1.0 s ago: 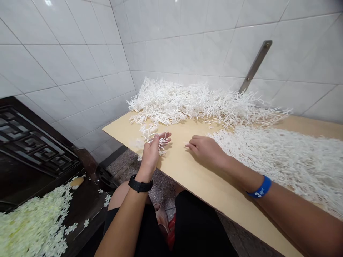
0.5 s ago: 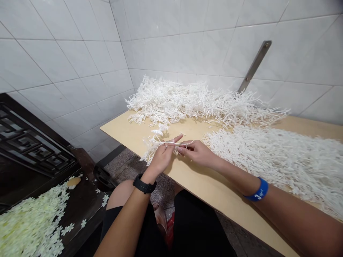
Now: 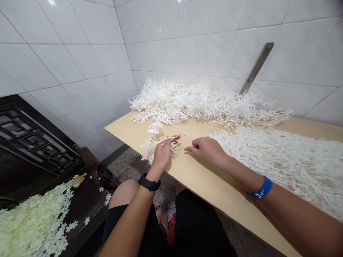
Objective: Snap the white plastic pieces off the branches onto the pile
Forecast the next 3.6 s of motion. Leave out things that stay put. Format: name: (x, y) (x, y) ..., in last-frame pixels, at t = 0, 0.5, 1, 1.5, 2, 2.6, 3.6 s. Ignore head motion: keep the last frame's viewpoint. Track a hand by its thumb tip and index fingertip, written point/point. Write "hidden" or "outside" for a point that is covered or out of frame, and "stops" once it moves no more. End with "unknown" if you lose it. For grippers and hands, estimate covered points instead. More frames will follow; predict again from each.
right hand: (186, 147)/(201, 153) (177, 151)/(183, 161) (182, 144)/(195, 153) (181, 155)/(191, 163) (190, 143)/(195, 150) (181, 156)/(191, 160) (178, 157)/(189, 162)

